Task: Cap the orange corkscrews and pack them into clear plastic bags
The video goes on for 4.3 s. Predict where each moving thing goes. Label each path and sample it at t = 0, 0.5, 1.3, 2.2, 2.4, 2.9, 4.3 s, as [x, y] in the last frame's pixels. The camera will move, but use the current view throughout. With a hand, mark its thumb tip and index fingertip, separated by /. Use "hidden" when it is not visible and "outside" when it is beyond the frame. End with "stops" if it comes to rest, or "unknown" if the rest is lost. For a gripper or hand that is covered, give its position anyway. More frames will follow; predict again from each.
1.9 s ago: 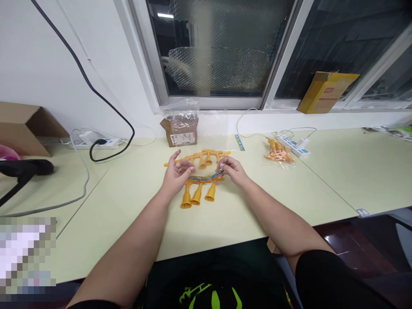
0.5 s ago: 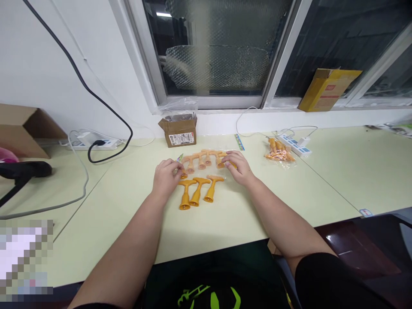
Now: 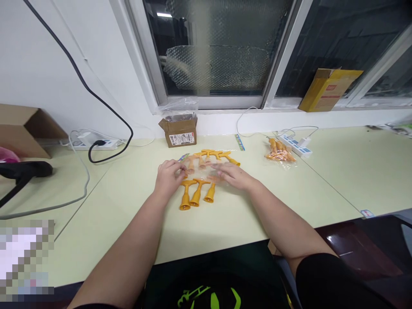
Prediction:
clear plastic bag with colorful header: [203, 170] [216, 183] [212, 183] [190, 174] [184, 169] [180, 170] [167, 170]
left hand: [182, 171]/[186, 171] [199, 181]/[203, 181] [201, 177]/[203, 166] [168, 158]/[185, 158] [157, 156]/[174, 155] [149, 157]/[171, 155] [137, 159]/[157, 158]
right hand: [218, 173]/[209, 168] [206, 192]/[197, 174] unknown

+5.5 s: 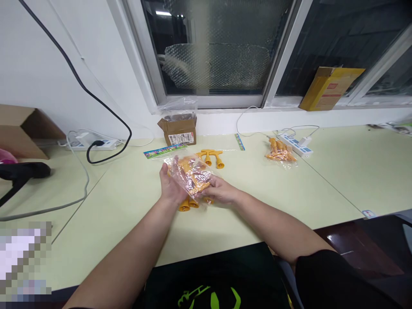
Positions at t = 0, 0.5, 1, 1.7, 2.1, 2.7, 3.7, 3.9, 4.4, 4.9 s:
clear plastic bag with colorful header: [185, 173] [192, 176] [182, 170] [179, 169] [178, 169] [178, 169] [177, 168] [177, 167] [177, 168] [181, 166]
orange T-handle corkscrew: [196, 179] [191, 166] [179, 164] [176, 163] [176, 163] [176, 163] [171, 166] [172, 166] [172, 167] [178, 170]
orange T-handle corkscrew: [218, 159] [218, 159] [218, 159] [226, 163] [237, 150] [235, 163] [221, 171] [209, 189] [201, 167] [187, 166]
left hand: [166, 161]/[180, 156] [179, 164]/[199, 162] [165, 161]/[182, 155] [163, 161]/[176, 157] [163, 161]/[175, 159] [163, 160]/[175, 160] [161, 161]/[172, 158] [162, 162]/[174, 157] [167, 162]/[177, 158] [177, 164]/[189, 159]
right hand: [200, 195]/[194, 179] [199, 181]/[198, 169] [208, 178]/[205, 179] [228, 168]/[231, 165] [239, 151]/[242, 149] [237, 154]/[235, 154] [229, 179]/[226, 174] [222, 187]/[217, 180] [208, 172]/[217, 171] [195, 173]/[199, 169]

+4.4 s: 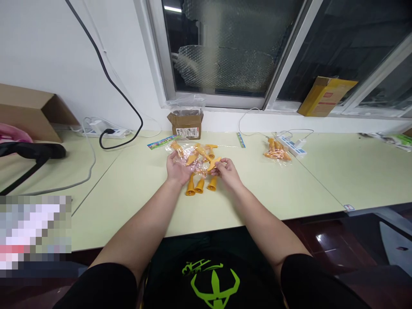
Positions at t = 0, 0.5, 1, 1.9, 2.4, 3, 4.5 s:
orange T-handle corkscrew: [183, 154] [188, 157] [177, 154] [178, 154] [174, 153] [185, 156] [186, 157]
orange T-handle corkscrew: [206, 157] [194, 156] [181, 151] [182, 151] [179, 150] [191, 152] [191, 153]
orange T-handle corkscrew: [212, 183] [212, 183] [212, 183] [226, 162] [231, 177] [207, 191] [210, 187]
left hand: [176, 151]/[185, 148] [186, 153]/[196, 150] [169, 150]/[181, 146] [169, 148]/[183, 146] [169, 149]/[181, 145] [187, 152]/[199, 150] [185, 152]/[202, 151]
right hand: [212, 162]/[220, 162] [200, 162]/[204, 159] [216, 162]/[217, 162] [230, 158]/[231, 159] [229, 165]/[224, 159] [201, 171]/[200, 168] [206, 168]/[199, 167]

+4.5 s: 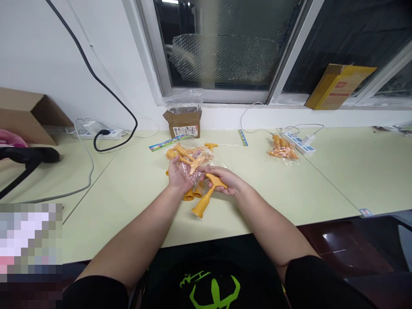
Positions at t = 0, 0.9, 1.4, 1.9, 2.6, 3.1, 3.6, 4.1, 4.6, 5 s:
orange T-handle corkscrew: [207, 195] [206, 195] [216, 164] [211, 162] [198, 162] [207, 154] [206, 154] [207, 151] hidden hidden
left hand: [181, 154]/[200, 152] [185, 156]/[197, 151] [172, 153]/[182, 148] unknown
right hand: [204, 171]/[197, 170] [203, 173]/[196, 170] [229, 157]/[225, 159] [219, 156]/[220, 161] [206, 167]/[202, 169] [209, 165]/[213, 150] [210, 162]/[210, 153] [209, 160]/[209, 157] [206, 170]/[205, 154] [225, 155]/[220, 150]

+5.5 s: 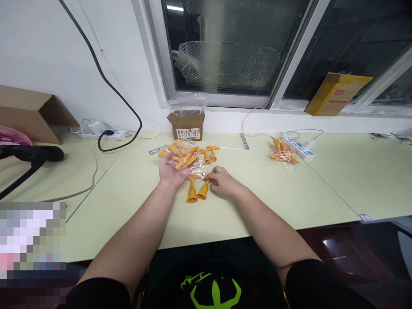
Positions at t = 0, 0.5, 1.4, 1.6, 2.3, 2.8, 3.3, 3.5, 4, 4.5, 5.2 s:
clear plastic bag with colorful header: [183, 159] [183, 159] [184, 158] [184, 159] [187, 158] [187, 157] [188, 157] [188, 157] [196, 161] [199, 163] [201, 163]
orange T-handle corkscrew: [205, 188] [235, 150] [205, 177] [211, 181] [206, 166] [208, 166] [211, 160] [215, 159] [211, 159] [212, 156] [213, 156]
left hand: [174, 152]/[183, 147] [174, 152]/[184, 148] [173, 153]/[184, 148] [170, 152]/[184, 148] [173, 153]/[185, 150] [177, 154]/[189, 150] [177, 153]/[189, 151] [179, 153]/[191, 150] [184, 154]/[198, 152] [187, 155]/[200, 151] [189, 155]/[203, 152]
right hand: [213, 187]/[203, 181] [233, 160]/[235, 159] [210, 183]/[207, 187] [214, 182]/[212, 186] [211, 178]/[207, 169] [217, 175]/[209, 169] [217, 167]/[214, 162] [220, 163]/[218, 161] [217, 171]/[212, 157] [215, 165]/[215, 156] [218, 164]/[213, 155]

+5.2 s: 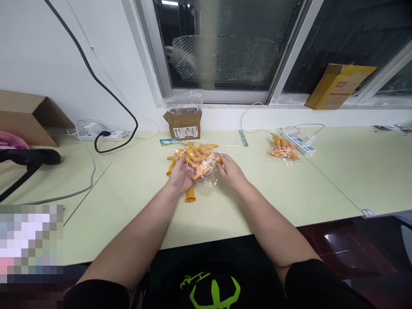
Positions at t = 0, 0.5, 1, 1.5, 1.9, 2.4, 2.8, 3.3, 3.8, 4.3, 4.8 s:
left hand: [185, 154]/[200, 150] [187, 154]/[202, 151] [188, 154]/[201, 151] [182, 155]/[198, 153] [183, 155]/[199, 155] [185, 154]/[203, 154] [185, 155]/[201, 154] [186, 155]/[203, 155] [192, 156]/[203, 152] [194, 157]/[206, 155] [187, 155]/[197, 149]
right hand: [216, 163]/[211, 154] [220, 160]/[215, 151] [223, 163]/[215, 160] [216, 168]/[211, 158] [219, 164]/[211, 156] [222, 163]/[214, 157] [221, 163]/[216, 157] [219, 161]/[219, 162] [213, 162]/[209, 163] [218, 158]/[214, 167] [213, 168]/[205, 163]

